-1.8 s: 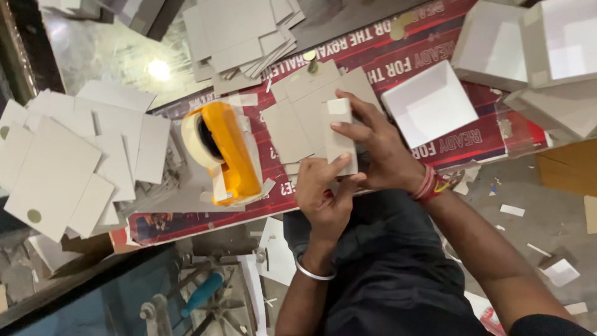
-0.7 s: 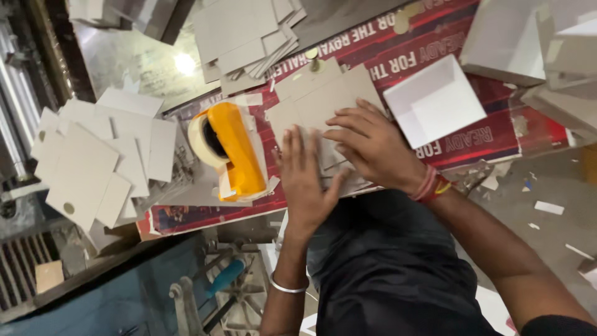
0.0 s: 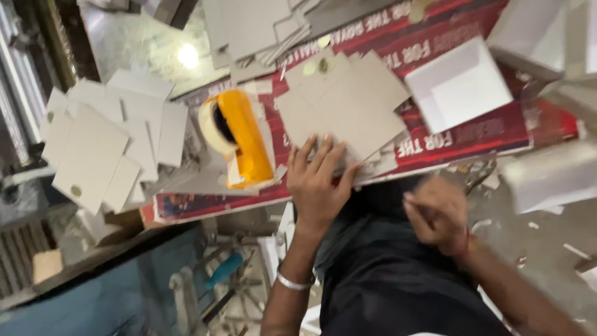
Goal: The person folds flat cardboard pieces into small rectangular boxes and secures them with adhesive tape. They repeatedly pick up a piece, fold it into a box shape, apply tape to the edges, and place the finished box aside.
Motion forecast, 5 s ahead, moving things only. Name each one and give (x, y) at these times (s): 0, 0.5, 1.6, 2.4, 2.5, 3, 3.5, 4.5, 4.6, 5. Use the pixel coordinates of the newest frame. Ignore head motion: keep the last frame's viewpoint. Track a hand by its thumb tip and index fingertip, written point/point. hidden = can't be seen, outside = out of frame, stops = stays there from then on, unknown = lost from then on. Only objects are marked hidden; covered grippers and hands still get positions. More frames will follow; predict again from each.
grey and white cardboard box blank: (343, 110) (344, 112) (349, 134) (391, 189) (388, 179) (387, 185) (332, 187) (350, 135) stops
small gold disc: hidden hidden hidden hidden hidden hidden (412, 183) (421, 180) (426, 184) (399, 185)
left hand: (357, 162)/(343, 143) (360, 163)/(347, 146) (316, 186)/(316, 185) (353, 195)/(356, 180) (350, 189)/(352, 173) (365, 186)/(344, 161) (311, 177)/(307, 165) (378, 180)/(366, 138) (378, 185)/(364, 146) (393, 198)/(382, 178)
right hand: (404, 200)/(408, 186) (554, 120)/(517, 100) (381, 210)/(376, 187) (413, 194)/(415, 182) (415, 182)/(419, 168) (396, 192)/(398, 182) (487, 156)/(429, 143) (483, 160)/(448, 160) (483, 167)/(447, 164) (454, 172)/(407, 151)

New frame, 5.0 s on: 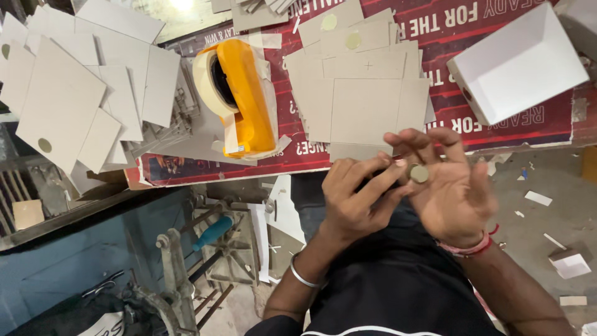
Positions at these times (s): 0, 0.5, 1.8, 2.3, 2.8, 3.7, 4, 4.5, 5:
small gold disc: (419, 174) (416, 183) (396, 179) (365, 142) (376, 64) (371, 61) (371, 62) (374, 67) hidden
left hand: (410, 187)/(402, 165) (400, 180)/(411, 176) (388, 177)/(391, 176) (361, 143)/(355, 139) (368, 62)/(362, 64) (368, 57)/(359, 61) (368, 59)/(352, 53) (373, 64)/(350, 59) (413, 49)/(393, 60)
right hand: (487, 167)/(433, 136) (441, 178)/(399, 153) (393, 180)/(394, 173) (385, 179)/(387, 173) (377, 154)/(369, 153) (374, 158)/(367, 155) (373, 158)/(365, 154) (375, 160)/(365, 157) (377, 170)/(370, 161)

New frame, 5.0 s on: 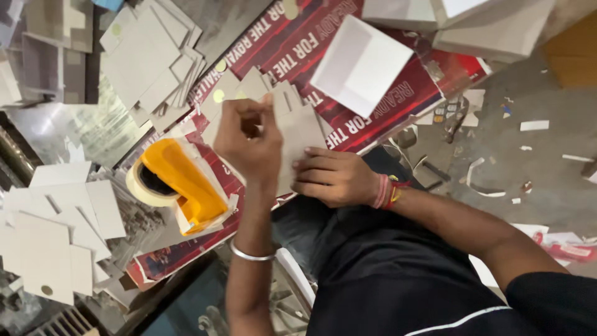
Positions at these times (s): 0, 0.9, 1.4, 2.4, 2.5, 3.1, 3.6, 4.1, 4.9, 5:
small open cardboard box with taped corners: hidden (286, 85) (316, 140) (320, 141) (320, 141) (323, 143) (327, 142) (322, 145) (304, 135) (305, 134)
taped cardboard box with gold disc: (494, 28) (494, 28) (494, 28) (494, 28) (494, 28) (494, 28) (494, 28) (494, 28) (494, 28) (511, 17)
small gold disc: hidden hidden hidden (340, 143) (340, 142) (348, 149) (349, 154) (328, 152) (305, 136) (306, 135)
left hand: (271, 90)/(259, 106) (296, 137)/(289, 134) (310, 177)/(309, 174) (320, 178)/(316, 175) (320, 178)/(316, 175) (325, 179)/(326, 177) (316, 183)/(316, 181) (307, 175)/(307, 175) (284, 171)/(285, 167) (286, 170)/(285, 167)
right hand: (310, 187)/(298, 184) (315, 190)/(311, 188) (350, 174)/(352, 160) (343, 138)/(349, 132) (337, 137)/(347, 133) (348, 152)/(331, 126) (347, 153)/(343, 132) (325, 157)/(320, 130) (436, 59)/(473, 15) (444, 55)/(469, 26)

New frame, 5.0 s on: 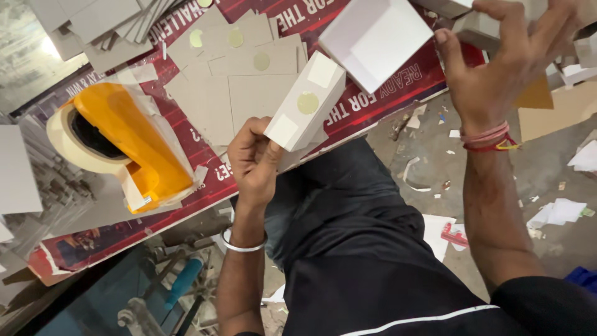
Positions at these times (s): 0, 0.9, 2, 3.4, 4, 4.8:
small open cardboard box with taped corners: (307, 102) (305, 103) (305, 73) hidden hidden hidden
taped cardboard box with gold disc: (504, 23) (567, 102) hidden hidden hidden hidden
small gold disc: (308, 103) (306, 103) (305, 61) hidden hidden hidden
left hand: (280, 140)/(278, 137) (278, 141)/(277, 139) (285, 121)/(280, 113) (257, 114)/(213, 99) (257, 107)/(210, 97) (251, 117)/(226, 105)
right hand: (453, 45)/(489, 19) outside/(591, 55) (496, 45)/(507, 25) (398, 70)/(398, 67) (395, 64)/(388, 60) (396, 69)/(398, 62)

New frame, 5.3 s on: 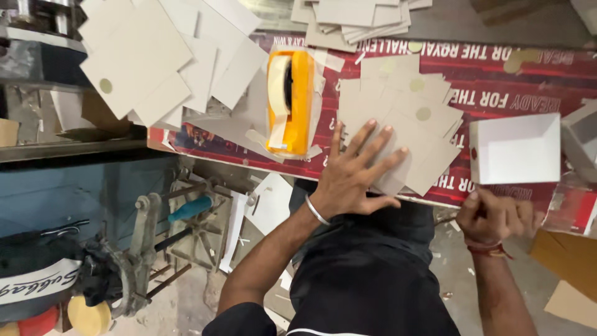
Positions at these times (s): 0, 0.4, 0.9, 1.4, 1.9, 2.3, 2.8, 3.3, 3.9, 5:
grey and white cardboard box blank: (403, 149) (409, 139) (412, 134) (419, 145) (437, 154) (410, 156) (386, 170) (406, 160) (410, 137) (422, 137)
small gold disc: (424, 114) (424, 114) (426, 99) hidden hidden hidden hidden hidden hidden hidden
left hand: (401, 206)/(404, 150) (400, 199)/(406, 149) (414, 197)/(401, 156) (361, 142)/(364, 134) (410, 169)/(402, 119) (359, 144)/(341, 99) (398, 147)/(388, 100) (397, 153)/(390, 114) (416, 186)/(409, 136) (412, 175)/(409, 135)
right hand: (476, 190)/(477, 193) (468, 195)/(470, 195) (458, 205)/(459, 204) (436, 158)/(452, 128) (434, 156)/(445, 147) (540, 204)/(455, 150) (421, 249)/(414, 141) (382, 212)/(419, 138) (381, 171)/(430, 120) (396, 171)/(426, 134)

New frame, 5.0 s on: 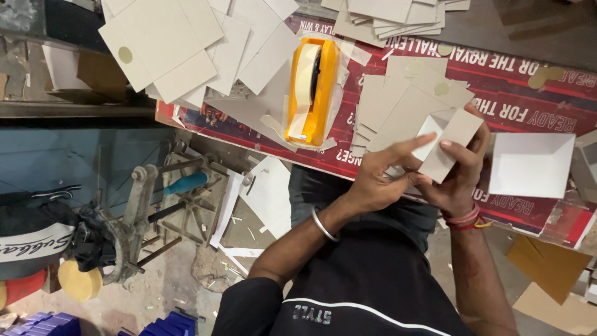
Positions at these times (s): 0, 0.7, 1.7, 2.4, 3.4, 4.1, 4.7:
left hand: (425, 178)/(429, 139) (429, 185)/(427, 177) (425, 177)/(424, 170) (413, 183)/(418, 156) (415, 165)/(418, 151) (306, 156)/(299, 149) (297, 111)/(297, 120)
right hand: (410, 173)/(447, 140) (412, 179)/(443, 140) (405, 172)/(441, 138) (404, 165)/(459, 149) (399, 162)/(437, 136) stops

